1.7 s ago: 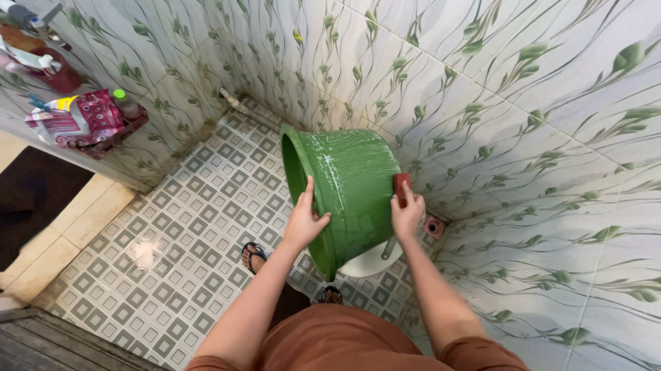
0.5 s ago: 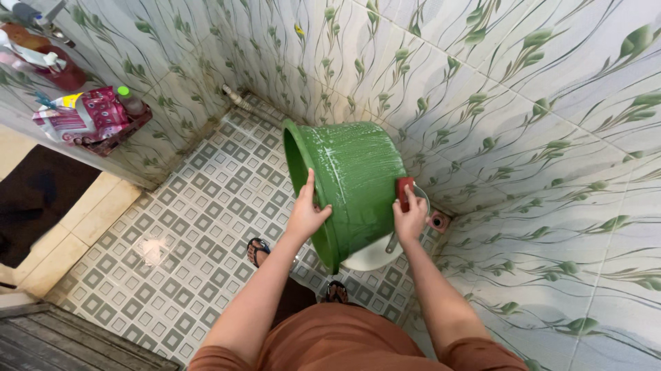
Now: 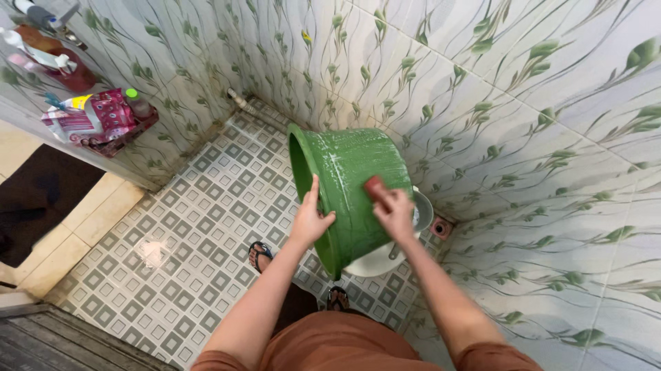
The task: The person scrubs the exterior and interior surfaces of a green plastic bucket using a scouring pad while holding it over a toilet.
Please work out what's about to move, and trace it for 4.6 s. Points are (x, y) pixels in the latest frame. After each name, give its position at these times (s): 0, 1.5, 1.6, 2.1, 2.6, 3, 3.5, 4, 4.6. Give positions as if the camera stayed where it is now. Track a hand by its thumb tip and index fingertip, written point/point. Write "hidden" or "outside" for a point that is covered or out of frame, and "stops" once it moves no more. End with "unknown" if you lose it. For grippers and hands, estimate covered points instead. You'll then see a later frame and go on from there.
reddish-brown scouring pad: (378, 192) (337, 187) (348, 179) (329, 166) (357, 167) (407, 174) (372, 199) (350, 212) (357, 212)
right hand: (378, 209)/(377, 188) (338, 206)/(336, 184) (351, 197)/(349, 176) (333, 181)/(333, 163) (356, 181)/(357, 165) (401, 186)/(408, 170) (372, 217)/(368, 197) (349, 232)/(349, 210) (357, 228)/(358, 207)

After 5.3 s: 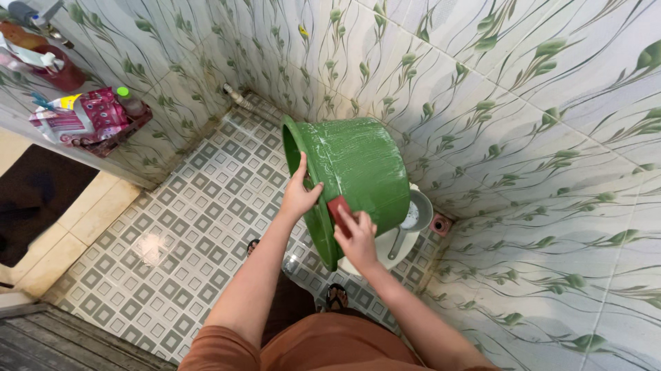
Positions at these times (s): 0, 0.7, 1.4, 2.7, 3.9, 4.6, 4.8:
green plastic bucket: (346, 183) (343, 181) (342, 181) (350, 186) (366, 176) (350, 181) (344, 181)
reddish-brown scouring pad: (340, 211) (333, 190) (345, 197) (377, 180) hidden (334, 179) (333, 183)
left hand: (320, 186)/(300, 150) (317, 169)/(299, 146) (320, 173)/(300, 146) (330, 193)/(324, 183) (335, 190)/(325, 175) (334, 209)/(307, 171) (332, 212)/(306, 174)
right hand: (335, 226)/(340, 204) (330, 210)/(333, 187) (346, 208)/(352, 189) (375, 193)/(382, 173) (411, 209)/(420, 207) (336, 195)/(337, 176) (335, 200)/(334, 180)

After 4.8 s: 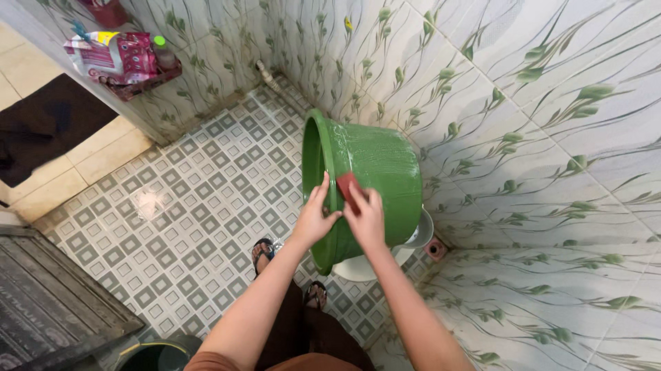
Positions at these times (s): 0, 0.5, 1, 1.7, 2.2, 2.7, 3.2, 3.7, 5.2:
reddish-brown scouring pad: (349, 188) (349, 195) (368, 185) (355, 185) (351, 191) (375, 193) (406, 197) (396, 192) (353, 187)
left hand: (342, 217)/(323, 172) (342, 218)/(324, 174) (343, 219)/(326, 176) (341, 221)/(324, 177) (341, 221)/(324, 176) (341, 218)/(326, 177) (337, 213)/(322, 173) (336, 203)/(319, 168) (336, 198)/(318, 163)
right hand: (347, 206)/(352, 185) (348, 215)/(351, 192) (365, 200)/(371, 183) (354, 203)/(359, 185) (349, 213)/(350, 190) (370, 208)/(376, 188) (398, 205)/(411, 191) (386, 204)/(394, 187) (349, 204)/(355, 183)

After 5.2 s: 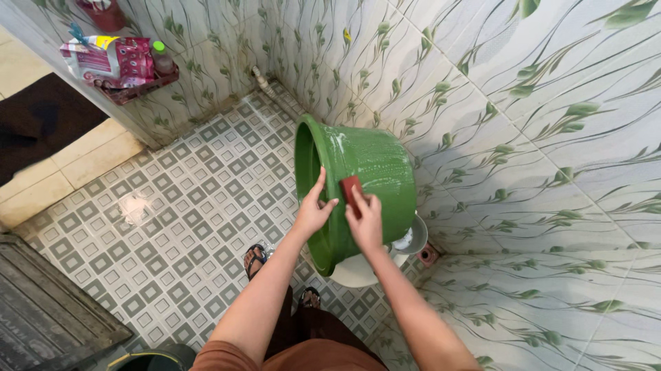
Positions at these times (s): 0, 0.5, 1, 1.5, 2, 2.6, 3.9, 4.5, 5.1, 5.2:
green plastic bucket: (355, 191) (350, 187) (352, 192) (351, 199) (350, 205) (345, 204) (352, 204) stops
reddish-brown scouring pad: (352, 192) (350, 191) (350, 186) (346, 189) (381, 191) (406, 192) (345, 209) (344, 184) (402, 207) (410, 204)
left hand: (335, 203)/(318, 168) (335, 214)/(319, 188) (339, 212)/(322, 186) (337, 218)/(314, 184) (335, 223)/(319, 186) (343, 223)/(326, 183) (334, 224)/(325, 183) (338, 232)/(332, 188) stops
right hand: (348, 208)/(355, 188) (345, 206)/(352, 186) (346, 202)/(353, 183) (345, 208)/(347, 188) (376, 204)/(383, 188) (396, 204)/(407, 188) (346, 227)/(346, 206) (343, 201)/(346, 181) (396, 219)/(406, 202) (400, 212)/(413, 199)

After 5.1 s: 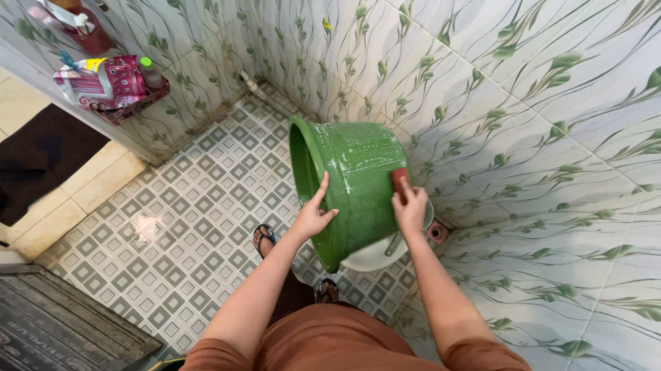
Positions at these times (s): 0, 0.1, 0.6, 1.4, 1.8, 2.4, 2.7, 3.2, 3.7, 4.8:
reddish-brown scouring pad: (400, 182) (408, 179) (393, 170) (403, 172) (352, 198) (341, 200) (339, 159) (346, 174) (338, 180) (351, 196)
left hand: (336, 212)/(324, 170) (335, 213)/(325, 171) (328, 206)/(309, 169) (329, 203)/(312, 169) (329, 201)/(309, 168) (329, 198)/(308, 166) (330, 200)/(308, 167) (329, 196)/(306, 164) (330, 201)/(311, 166) (331, 199)/(310, 169)
right hand: (396, 194)/(402, 177) (398, 188)/(410, 173) (388, 184)/(394, 166) (395, 182)/(406, 167) (354, 216)/(352, 196) (340, 218)/(342, 196) (338, 173)/(341, 153) (346, 187)/(350, 168) (337, 199)/(338, 176) (348, 214)/(353, 192)

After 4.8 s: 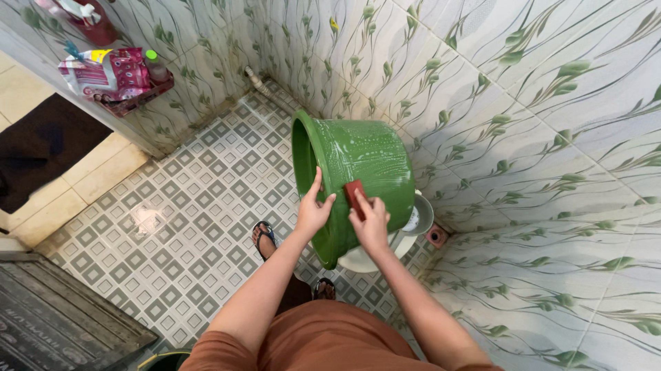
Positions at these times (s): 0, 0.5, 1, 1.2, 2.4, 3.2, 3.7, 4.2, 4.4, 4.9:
reddish-brown scouring pad: (355, 196) (363, 209) (372, 199) (408, 191) (400, 193) (403, 193) (403, 194) (359, 208) (406, 186) (363, 212)
right hand: (351, 213)/(357, 192) (359, 225)/(363, 203) (370, 213)/(373, 192) (399, 200)/(409, 183) (395, 206)/(401, 188) (393, 203)/(406, 187) (397, 206)/(407, 189) (358, 224)/(359, 203) (400, 197)/(411, 180) (364, 228)/(364, 207)

